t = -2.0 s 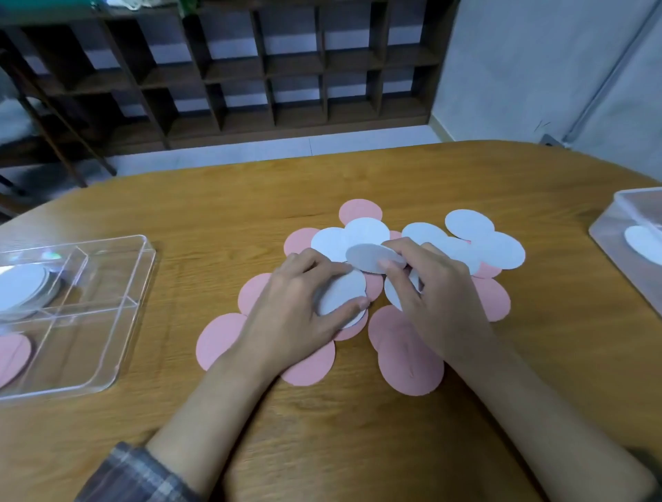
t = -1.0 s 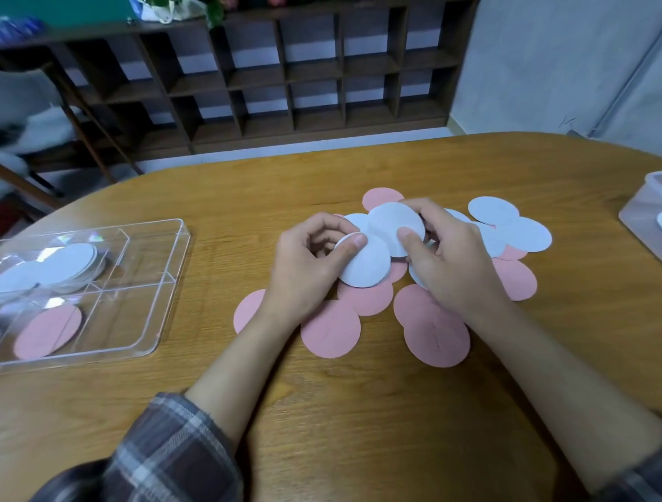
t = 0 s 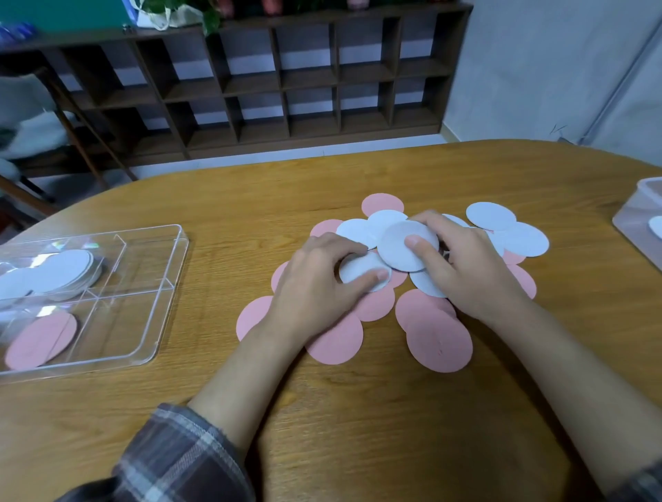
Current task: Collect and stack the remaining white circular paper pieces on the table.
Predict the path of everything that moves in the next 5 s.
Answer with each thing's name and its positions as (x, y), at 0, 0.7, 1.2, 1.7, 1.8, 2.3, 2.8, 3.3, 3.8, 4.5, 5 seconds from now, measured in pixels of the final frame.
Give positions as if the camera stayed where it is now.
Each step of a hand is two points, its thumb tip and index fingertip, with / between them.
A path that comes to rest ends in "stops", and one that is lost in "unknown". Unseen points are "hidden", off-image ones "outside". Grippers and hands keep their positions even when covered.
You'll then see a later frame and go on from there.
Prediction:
stack of white paper circles: (408, 246) (396, 241) (417, 230) (412, 236) (411, 237) (407, 239) (402, 238) (386, 248) (472, 243) (469, 235) (440, 250)
white paper circle: (365, 271) (374, 254) hidden hidden hidden hidden hidden hidden hidden hidden hidden
white paper circle: (357, 233) (357, 233) (360, 236) (345, 251) (344, 251) (344, 246) (368, 255) hidden hidden hidden hidden
white paper circle: (429, 279) (429, 279) (429, 279) (429, 279) (429, 279) (429, 279) (429, 279) (429, 279) (429, 279) (440, 258) (428, 257)
left hand: (384, 273)/(368, 254) (357, 240)/(355, 243) (374, 265)/(366, 234) (355, 261)/(343, 246) (354, 263)/(342, 247) (348, 246)/(336, 253) (344, 229)/(348, 239) (360, 240)/(361, 239) (416, 284)/(409, 265) (424, 264)/(422, 271) (407, 254)/(408, 230)
right hand: (414, 236)/(404, 231) (413, 235)/(388, 220) (432, 225)/(420, 211) (426, 230)/(413, 214) (425, 231)/(413, 215) (422, 232)/(411, 218) (417, 232)/(400, 218) (397, 241)/(381, 230) (490, 237)/(475, 233) (491, 234)/(471, 230) (472, 241)/(441, 236)

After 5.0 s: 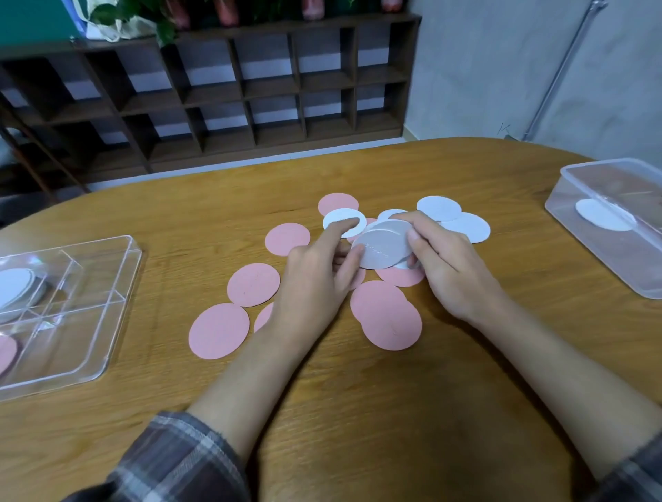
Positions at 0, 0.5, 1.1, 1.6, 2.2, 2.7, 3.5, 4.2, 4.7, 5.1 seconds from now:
stack of white paper circles: (387, 241) (403, 238) (430, 222) (422, 224) (404, 234) (443, 211) (425, 222) (402, 240) (431, 240) (502, 236)
white paper circle: (343, 221) (343, 221) (341, 232) (393, 236) hidden hidden hidden hidden hidden hidden
white paper circle: (403, 264) (403, 264) (403, 264) (403, 264) (403, 264) (405, 258) (399, 251) (402, 245) hidden hidden
left hand: (357, 248)/(356, 224) (362, 240)/(354, 235) (354, 234)/(349, 230) (383, 221)/(385, 225) (388, 233)/(380, 222) (421, 279)/(405, 258) (383, 229)/(381, 237) (385, 232)/(383, 223) (403, 244)/(394, 234) (443, 248)/(433, 223)
right hand: (413, 230)/(387, 228) (417, 229)/(406, 224) (446, 213)/(437, 203) (440, 214)/(420, 209) (416, 232)/(404, 221) (456, 209)/(450, 199) (439, 219)/(422, 205) (416, 229)/(394, 212) (444, 232)/(433, 229) (517, 228)/(506, 220)

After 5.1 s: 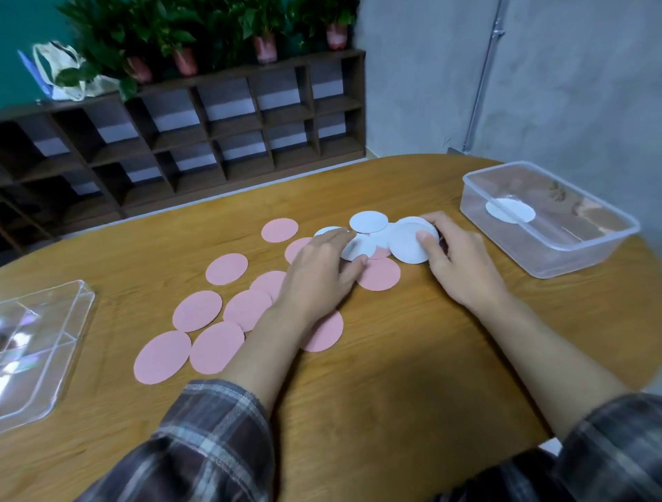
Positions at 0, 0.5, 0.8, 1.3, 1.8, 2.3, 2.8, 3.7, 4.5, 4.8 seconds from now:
stack of white paper circles: (413, 240) (413, 237) (410, 237) (403, 238) (383, 248) (399, 239) (400, 239) (383, 249) (417, 230) (409, 231)
white paper circle: (358, 247) (364, 247) (360, 246) (382, 250) (381, 252) hidden hidden hidden hidden hidden
white paper circle: (329, 233) (329, 233) (329, 233) (329, 233) (329, 233) (338, 243) (352, 238) (385, 253) hidden hidden
white paper circle: (385, 236) (385, 236) (385, 236) hidden hidden hidden hidden hidden (378, 257) (379, 247)
left hand: (363, 256)/(355, 236) (353, 241)/(352, 251) (349, 232)/(346, 243) (368, 244)/(369, 233) (366, 242)/(361, 237) (344, 256)/(337, 254) (348, 232)/(349, 241) (368, 243)/(363, 243) (387, 267)/(377, 259) (371, 241)/(371, 245)
right hand: (422, 232)/(414, 226) (422, 228)/(413, 222) (421, 228)/(411, 219) (415, 230)/(397, 222) (392, 246)/(382, 218) (412, 234)/(401, 217) (414, 235)/(401, 217) (391, 247)/(380, 221) (426, 228)/(419, 212) (419, 231)/(409, 213)

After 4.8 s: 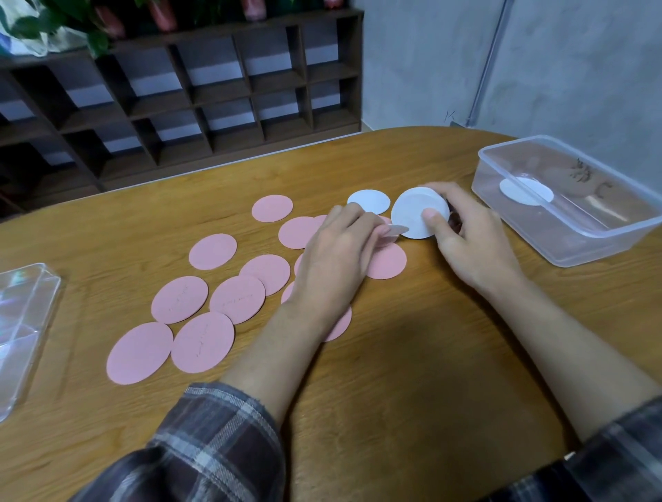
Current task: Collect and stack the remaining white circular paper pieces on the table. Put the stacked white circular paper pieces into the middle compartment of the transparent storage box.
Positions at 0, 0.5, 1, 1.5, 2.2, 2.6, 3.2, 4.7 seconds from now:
stack of white paper circles: (420, 212) (400, 224) (434, 207) (432, 209) (432, 209) (400, 221) (387, 229) (13, 318)
white paper circle: (368, 202) (368, 202) (372, 202) (367, 212) (376, 212) (386, 232) hidden hidden
left hand: (378, 223)/(377, 227) (374, 224)/(371, 209) (373, 208)/(368, 189) (385, 213)/(356, 203) (355, 189)/(357, 199) (370, 228)/(371, 218) (375, 228)/(358, 196) (3, 328)/outside
right hand: (431, 212)/(421, 191) (426, 210)/(396, 200) (444, 206)/(442, 183) (443, 208)/(442, 187) (444, 207)/(441, 174) (420, 212)/(398, 185) (393, 230)/(395, 190) (46, 303)/(51, 268)

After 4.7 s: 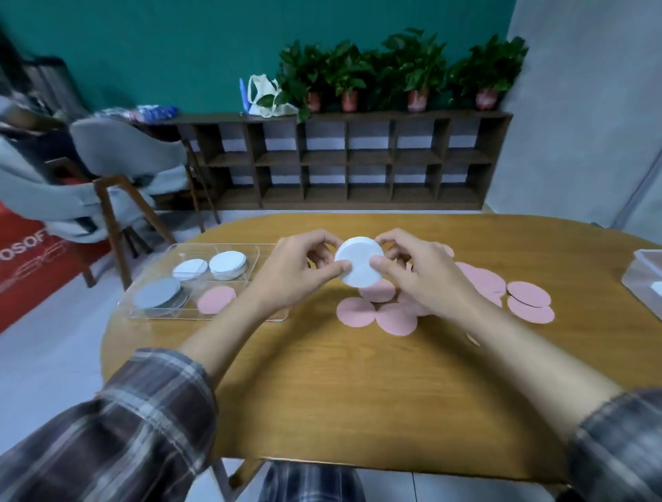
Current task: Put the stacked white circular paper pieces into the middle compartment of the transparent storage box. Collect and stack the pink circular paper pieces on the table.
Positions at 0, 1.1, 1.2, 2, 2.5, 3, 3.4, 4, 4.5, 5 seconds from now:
stack of white paper circles: (359, 262) (182, 250) (183, 257) (185, 263) stops
pink paper circle stack: (378, 291) (378, 291) (378, 291) (378, 291) (378, 291) (378, 291) (373, 287) (393, 287) (402, 282) (406, 276)
pink paper circle: (356, 312) (356, 312) (356, 312) (356, 312) (356, 312) (356, 312) (356, 312) (356, 312) (351, 315) (370, 293)
left hand: (347, 266)/(343, 253) (167, 243)/(169, 248) (168, 251)/(170, 256) (177, 245)/(176, 245) (315, 233)/(317, 219) (394, 280)/(389, 260) (387, 294)/(383, 268) (382, 279)/(377, 276) (370, 317)/(365, 300) (376, 284)/(375, 272)
right hand: (374, 259)/(373, 245) (186, 239)/(196, 239) (187, 246)/(196, 246) (201, 242)/(206, 242) (326, 232)/(323, 217) (431, 274)/(425, 255) (403, 279)/(400, 263) (406, 282)/(405, 284) (414, 278)/(412, 279) (418, 274)/(413, 265)

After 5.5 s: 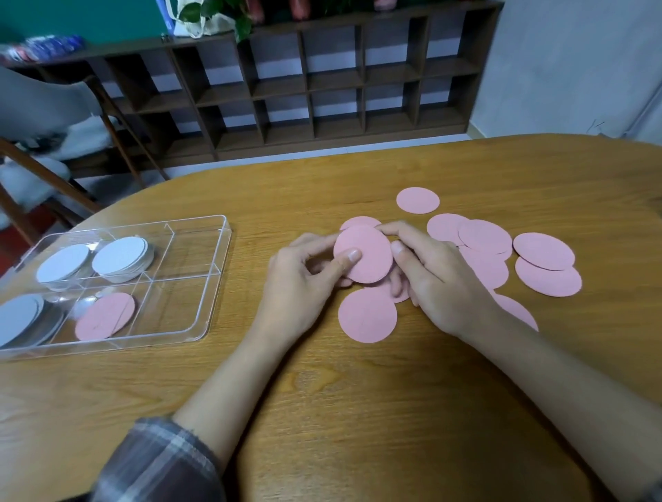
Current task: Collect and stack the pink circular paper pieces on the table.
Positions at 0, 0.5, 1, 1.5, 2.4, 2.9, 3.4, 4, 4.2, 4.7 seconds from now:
pink paper circle stack: (365, 253) (400, 235) (384, 254) (374, 261) (409, 237) (387, 247) (375, 257) (376, 260) (399, 245) (439, 214)
pink paper circle: (367, 316) (367, 320) (367, 292) (373, 264) hidden hidden hidden hidden hidden hidden
pink paper circle: (393, 287) (393, 287) (393, 287) (393, 287) (392, 294) (383, 268) (375, 264) hidden hidden hidden
pink paper circle: (360, 225) (360, 225) (360, 225) (360, 225) (360, 225) (360, 225) (360, 225) (360, 225) (360, 225) (366, 237)
left hand: (353, 252)/(354, 239) (377, 328)/(374, 280) (358, 278)/(349, 274) (357, 259)/(352, 270) (398, 318)/(382, 281) (361, 267)/(358, 266) (353, 258)/(352, 239) (355, 259)/(354, 249) (368, 257)/(367, 240) (380, 245)/(365, 230)
right hand: (398, 241)/(370, 239) (415, 231)/(406, 225) (407, 243)/(388, 242) (386, 250)/(368, 236) (423, 226)/(411, 223) (412, 237)/(384, 231) (404, 245)/(375, 238) (390, 257)/(375, 223) (416, 241)/(401, 226) (458, 212)/(446, 196)

